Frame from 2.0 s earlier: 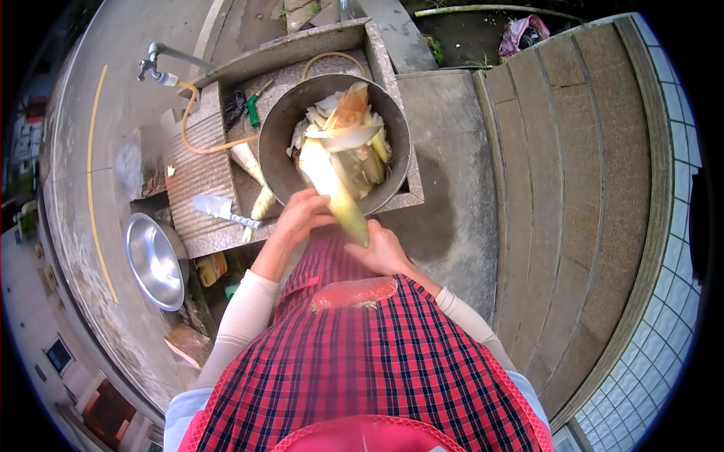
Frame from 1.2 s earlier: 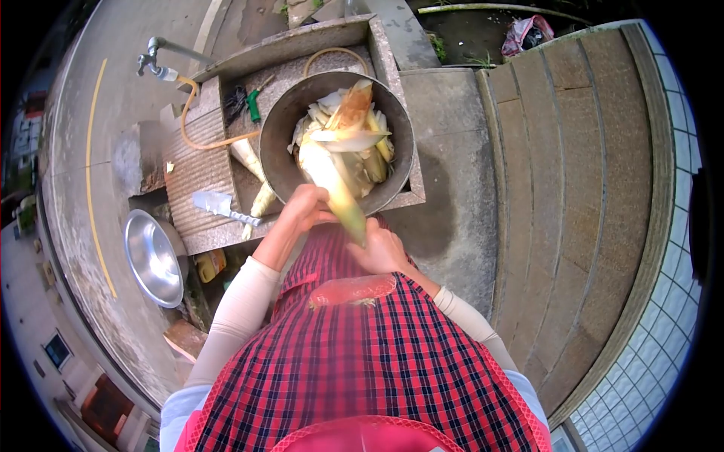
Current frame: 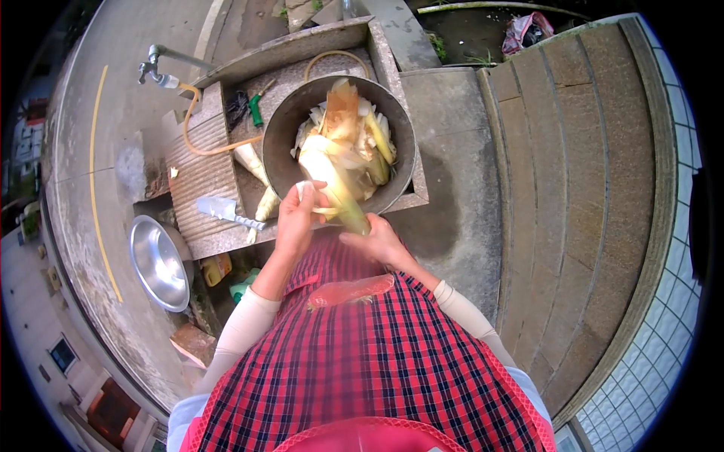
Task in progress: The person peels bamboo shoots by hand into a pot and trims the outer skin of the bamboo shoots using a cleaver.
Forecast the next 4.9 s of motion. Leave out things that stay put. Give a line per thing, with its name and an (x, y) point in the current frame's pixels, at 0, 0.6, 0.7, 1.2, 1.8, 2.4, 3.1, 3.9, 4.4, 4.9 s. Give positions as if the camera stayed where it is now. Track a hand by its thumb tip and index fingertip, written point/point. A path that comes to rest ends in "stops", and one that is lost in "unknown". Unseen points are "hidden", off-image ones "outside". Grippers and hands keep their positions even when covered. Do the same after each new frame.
large pale bamboo shoot with green tip: (335, 189) (335, 187) (329, 185) (329, 187) (348, 186) (356, 180) (352, 170) (366, 160) (346, 170) (342, 175)
curled yellow-green bamboo husk: hidden hidden hidden hidden (315, 175) (271, 182) (302, 161) (307, 171) (294, 169) (294, 169)
left hand: (310, 186)/(323, 190) (306, 194)/(296, 177) (307, 196)/(323, 186) (309, 197)/(343, 177) (326, 178)/(348, 167) (265, 173)/(274, 160) (311, 172)/(308, 153) (303, 170)/(290, 144) (338, 180)/(347, 169) (332, 186)/(341, 170)
right hand: (342, 234)/(353, 227) (358, 238)/(359, 240) (358, 242)/(352, 245) (370, 243)/(352, 254) (372, 234)/(362, 242) (386, 234)/(393, 207) (389, 228)/(372, 227) (387, 235)/(390, 211) (374, 241)/(370, 229) (366, 241)/(373, 221)

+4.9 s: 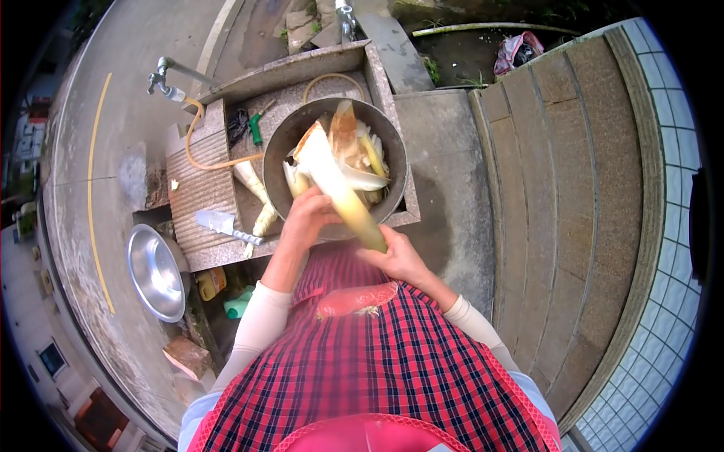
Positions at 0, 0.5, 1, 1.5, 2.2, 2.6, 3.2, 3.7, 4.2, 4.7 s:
large pale bamboo shoot with green tip: (338, 190) (329, 183) (320, 188) (327, 186) (327, 195) (325, 193) (322, 195) (323, 191) (311, 203) (314, 199)
left hand: (329, 200)/(338, 186) (331, 196)/(338, 183) (316, 194)/(326, 174) (310, 188)/(323, 175) (319, 200)/(332, 186) (324, 202)/(332, 190) (324, 208)/(333, 192) (336, 214)/(349, 211) (328, 227)/(321, 215) (332, 242)/(317, 217)
right hand: (361, 252)/(367, 234) (369, 242)/(377, 216) (349, 250)/(363, 212) (360, 240)/(365, 205) (358, 254)/(365, 216) (364, 252)/(369, 217) (364, 251)/(366, 219) (349, 242)/(343, 235) (330, 191)/(323, 183) (233, 237)/(233, 232)

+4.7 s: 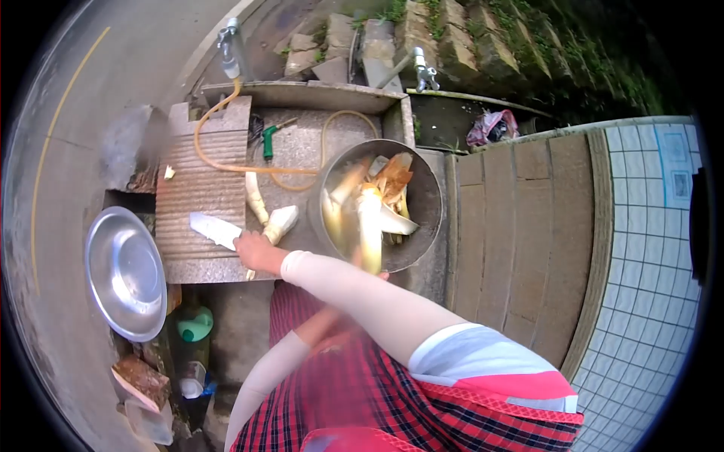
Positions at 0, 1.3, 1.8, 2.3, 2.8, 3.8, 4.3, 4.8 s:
large pale bamboo shoot with green tip: (370, 232) (382, 272) (365, 301) (376, 273) (386, 246) (389, 254) stops
steel cleaver: (224, 234) (437, 227) (436, 212) (399, 227) (415, 230) (407, 242) (408, 249) (405, 244)
left hand: (386, 274)/(368, 249) (386, 302)/(383, 286) (373, 338)/(367, 320) (380, 292)/(381, 286) (383, 260)/(395, 266) (398, 279)/(409, 277) (406, 288)/(416, 284) (409, 287)/(418, 286)
right hand: (245, 253)/(244, 248) (438, 248)/(436, 244) (444, 242)/(442, 229) (410, 241)/(409, 246) (433, 257)/(434, 260) (420, 256)/(422, 259) (421, 268)/(423, 271) (418, 270)/(424, 269)

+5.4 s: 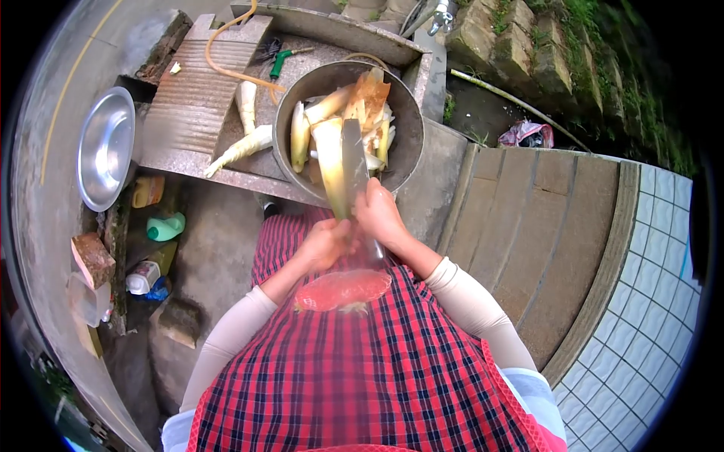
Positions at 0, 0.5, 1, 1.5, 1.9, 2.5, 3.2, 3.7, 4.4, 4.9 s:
large pale bamboo shoot with green tip: (333, 168) (326, 152) (325, 153) (324, 138) (326, 147) (325, 148) (321, 147) (321, 144) stops
steel cleaver: (355, 167) (344, 147) (356, 141) (377, 137) (358, 123) (345, 126) (341, 136) (342, 143) (336, 125) (339, 138)
left hand: (347, 218)/(355, 224) (350, 206)/(353, 209) (328, 191)/(347, 203) (305, 145)/(338, 152) (313, 164)/(344, 173) (316, 167)/(345, 175) (314, 168)/(344, 183) (314, 166)/(341, 186) stops
right hand: (360, 189)/(366, 193) (349, 173)/(356, 172) (361, 157)/(364, 160) (380, 153)/(383, 162) (357, 138)/(361, 143) (346, 135)/(347, 143) (344, 151)/(342, 157) (345, 160)/(348, 165) (336, 137)/(337, 138) (343, 152)/(344, 160)

